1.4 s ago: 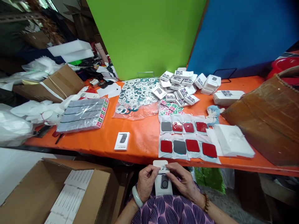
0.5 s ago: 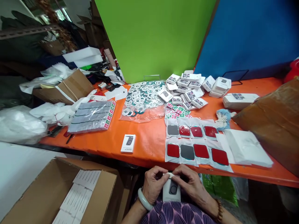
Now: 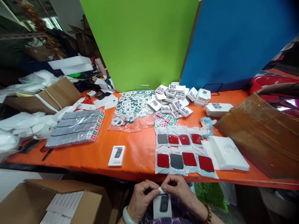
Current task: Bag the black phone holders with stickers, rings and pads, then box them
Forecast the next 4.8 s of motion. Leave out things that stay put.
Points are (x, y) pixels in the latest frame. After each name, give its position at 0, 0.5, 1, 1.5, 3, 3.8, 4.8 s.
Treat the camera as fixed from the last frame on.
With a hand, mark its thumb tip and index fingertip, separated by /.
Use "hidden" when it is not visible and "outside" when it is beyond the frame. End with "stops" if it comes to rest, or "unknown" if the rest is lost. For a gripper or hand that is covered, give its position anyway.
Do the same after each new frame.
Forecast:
white phone holder box: (163, 204) (158, 184) (120, 148) (113, 148) (110, 152) stops
white phone holder box: (185, 111) (185, 111) (185, 111) hidden (141, 176) (154, 186) (163, 202)
bagged black phone holder: (162, 139) (162, 139) (162, 139) (162, 139) (160, 144) (159, 152) (169, 173)
left hand: (160, 191)/(160, 193) (163, 189)/(156, 169) (124, 150)/(118, 141) (118, 146)/(113, 139) (141, 167)/(146, 171) (153, 176)/(161, 178) (171, 200)/(172, 191)
right hand: (161, 186)/(165, 191) (159, 174)/(159, 177) unknown

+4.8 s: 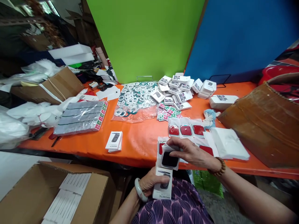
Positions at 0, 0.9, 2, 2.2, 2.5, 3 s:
bagged black phone holder: (170, 159) (162, 172) hidden hidden hidden hidden
left hand: (171, 181)/(172, 174) (170, 190)/(171, 171) (159, 172)/(160, 170) (160, 174)/(163, 174) (160, 172)/(157, 171) (162, 173)/(160, 174)
right hand: (169, 153)/(168, 149) (164, 177)/(158, 167) (167, 177)/(167, 170) (166, 175)/(167, 175) (166, 173)/(168, 172) (164, 175)/(164, 177)

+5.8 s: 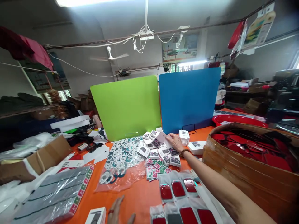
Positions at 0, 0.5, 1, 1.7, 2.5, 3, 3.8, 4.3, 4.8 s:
white phone holder box: (167, 144) outside outside outside outside outside outside outside outside
bagged holder with red pad: (159, 220) (159, 220) (159, 220) (159, 220) (150, 212) outside hidden hidden hidden
right hand: (167, 136)/(167, 138) (154, 186)/(155, 186) outside outside/(158, 215) (150, 212)/(147, 201) outside outside outside outside

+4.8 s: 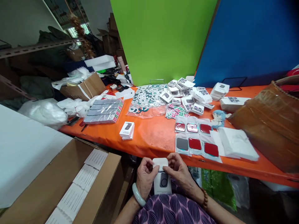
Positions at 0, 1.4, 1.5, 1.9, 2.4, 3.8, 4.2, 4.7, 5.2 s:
white phone holder box: (162, 179) (160, 165) (159, 161) (142, 128) (128, 127) (125, 127) stops
white phone holder box: (198, 109) (198, 109) (198, 109) (198, 109) (198, 106) (157, 155) (156, 154) (156, 155) (160, 156)
bagged black phone holder: (182, 144) (182, 144) (182, 144) (182, 144) (182, 144) (182, 144) (182, 144) (180, 141) (175, 133)
right hand: (164, 167)/(167, 163) (159, 159)/(159, 161) (159, 154)/(159, 156) (170, 116)/(172, 114) (192, 107)/(196, 104) (161, 139)/(164, 144) (181, 132)/(182, 132) (179, 128)/(184, 132) (175, 129)/(172, 125)

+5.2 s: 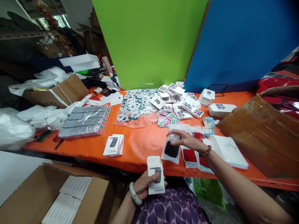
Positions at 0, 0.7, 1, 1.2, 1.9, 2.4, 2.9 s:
white phone holder box: (156, 177) (164, 184) (162, 188) (163, 189) (164, 190) (164, 191) (164, 193)
bagged black phone holder: (171, 149) (162, 164) (163, 174) hidden hidden hidden hidden
left hand: (160, 175)/(162, 175) (167, 187)/(173, 181) (166, 194)/(171, 182) (166, 192)/(167, 181) (159, 179)/(158, 178) (159, 177)/(154, 173) (160, 183)/(158, 182)
right hand: (171, 144)/(167, 139) (161, 162)/(157, 157) (160, 173)/(161, 175) (161, 177)/(161, 183) (167, 177)/(167, 176) (164, 175)/(166, 168) (164, 181)/(162, 183)

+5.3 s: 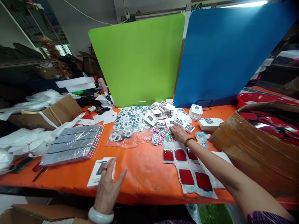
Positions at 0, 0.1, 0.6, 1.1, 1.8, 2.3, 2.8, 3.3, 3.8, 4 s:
white phone holder box: (175, 128) (175, 127) (155, 189) (140, 194) (140, 202) (148, 207) (148, 216) (147, 211) (146, 215) (146, 214)
bagged holder with red pad: (168, 156) (168, 156) (168, 156) (168, 156) (165, 168) (156, 178) (151, 183) (149, 185) (147, 187) (146, 185)
left hand: (124, 169)/(116, 157) (132, 173)/(126, 161) (155, 194)/(155, 194) (145, 195)/(144, 190) (133, 185)/(148, 193) (141, 187)/(158, 199) (140, 191)/(161, 198) (138, 189)/(156, 195) (140, 189)/(156, 184) (139, 193)/(154, 184)
right hand: (175, 131)/(171, 130) (175, 129)/(171, 128) (154, 174)/(154, 172) (169, 148)/(169, 149) (162, 161)/(161, 156) (155, 165)/(154, 162) (151, 170)/(149, 167) (148, 178)/(146, 177) (151, 196)/(145, 181) (152, 195)/(150, 182)

